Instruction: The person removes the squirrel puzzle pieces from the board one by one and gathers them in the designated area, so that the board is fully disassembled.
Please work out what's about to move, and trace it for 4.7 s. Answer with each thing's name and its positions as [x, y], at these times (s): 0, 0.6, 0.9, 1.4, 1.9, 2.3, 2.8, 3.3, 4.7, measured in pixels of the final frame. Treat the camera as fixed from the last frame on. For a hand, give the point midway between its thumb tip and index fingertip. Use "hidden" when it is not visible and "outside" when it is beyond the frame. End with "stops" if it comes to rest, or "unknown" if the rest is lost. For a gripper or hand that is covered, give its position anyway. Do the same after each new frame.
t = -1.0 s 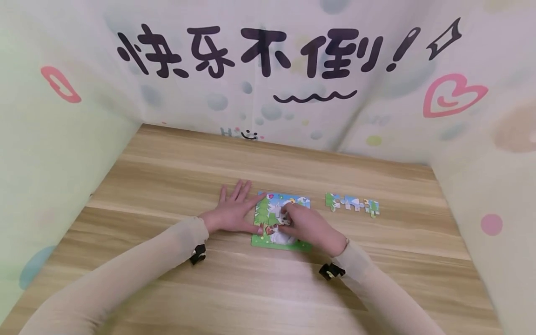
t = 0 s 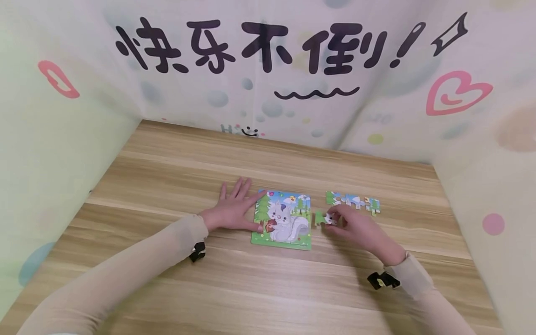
puzzle piece with green tree and squirrel cheek: [323, 219] [336, 217] stops
right hand: [325, 222] [337, 220] [337, 220] [337, 219] [337, 218] [329, 217] [311, 213] [290, 216] [282, 218]

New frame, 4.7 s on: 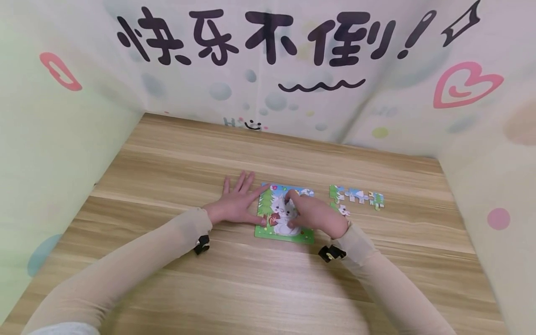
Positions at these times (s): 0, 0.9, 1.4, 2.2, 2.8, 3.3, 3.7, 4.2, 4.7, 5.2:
white puzzle piece with squirrel face: [286, 210] [285, 210] [285, 210] [293, 209] [343, 213] [357, 214] stops
right hand: [286, 212] [286, 210] [286, 209] [298, 208] [344, 212] [361, 215] [363, 216] [360, 217] [361, 218] [355, 216]

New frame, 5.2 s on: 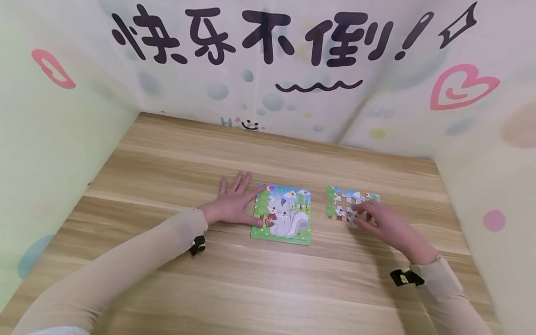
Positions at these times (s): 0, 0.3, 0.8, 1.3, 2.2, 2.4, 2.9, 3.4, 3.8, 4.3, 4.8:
puzzle piece with curled squirrel tail: [301, 216] [301, 216] [301, 216] [299, 214] [298, 213] [298, 214] [304, 218] [325, 218] [350, 219] [373, 220] [374, 220]
right hand: [352, 217] [333, 217] [303, 217] [296, 215] [297, 214] [297, 215] [305, 218] [328, 217] [352, 220] [376, 220] [377, 222]

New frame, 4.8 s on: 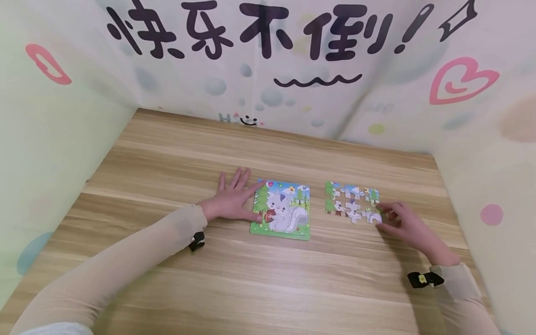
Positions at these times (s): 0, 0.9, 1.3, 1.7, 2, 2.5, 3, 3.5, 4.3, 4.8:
right hand: [376, 217] [376, 213] [352, 208] [318, 210] [283, 220] [266, 223] stops

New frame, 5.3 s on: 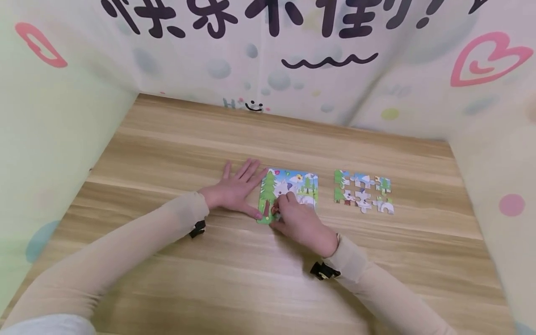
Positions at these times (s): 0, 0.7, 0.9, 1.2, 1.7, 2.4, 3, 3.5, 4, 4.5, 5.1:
corner puzzle piece with trunk and acorn: [271, 210] [275, 211] [278, 213] [293, 215] [328, 217] [344, 220] stops
right hand: [273, 216] [275, 219] [278, 221] [293, 219] [328, 222] [345, 225] [344, 222] [305, 215] [291, 214] stops

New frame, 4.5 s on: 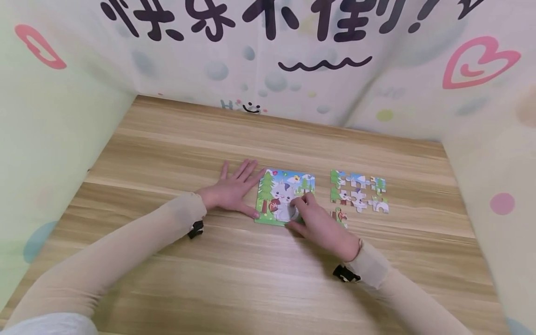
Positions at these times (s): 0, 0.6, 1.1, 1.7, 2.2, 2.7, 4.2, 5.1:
puzzle piece with white squirrel belly: [286, 212] [284, 212] [286, 213] [286, 214] [296, 219] [328, 223] [362, 224] hidden
right hand: [288, 215] [287, 214] [287, 213] [290, 216] [300, 224] [333, 227] [365, 227] [336, 218]

